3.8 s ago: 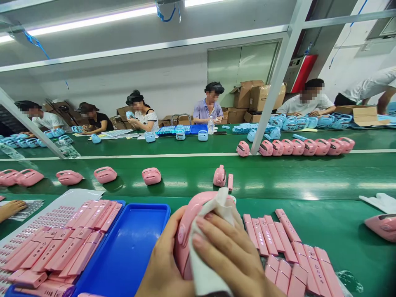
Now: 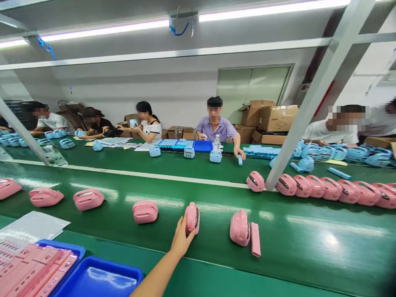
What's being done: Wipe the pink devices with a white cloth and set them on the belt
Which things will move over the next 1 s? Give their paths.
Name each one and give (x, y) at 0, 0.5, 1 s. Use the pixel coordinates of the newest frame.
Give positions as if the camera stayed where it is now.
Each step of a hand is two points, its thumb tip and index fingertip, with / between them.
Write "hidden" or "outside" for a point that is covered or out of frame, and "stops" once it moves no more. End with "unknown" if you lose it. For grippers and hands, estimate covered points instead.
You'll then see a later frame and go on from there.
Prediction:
white cloth: hidden (219, 238) (272, 251)
pink handled speaker: (145, 212) (149, 214) (129, 284)
left hand: (191, 230)/(185, 216) (148, 214)/(150, 207) (125, 263)/(131, 258)
right hand: (247, 271)/(249, 267) (217, 223)/(219, 226) (269, 246)/(259, 239)

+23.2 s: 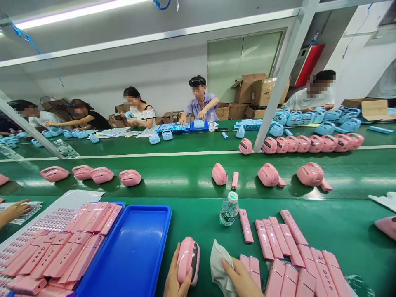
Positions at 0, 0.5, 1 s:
white cloth: hidden (205, 251) (216, 247)
pink handled speaker: (188, 262) (188, 261) (200, 289)
left hand: (187, 266)/(183, 247) (190, 246)/(196, 236) (197, 247)/(206, 233)

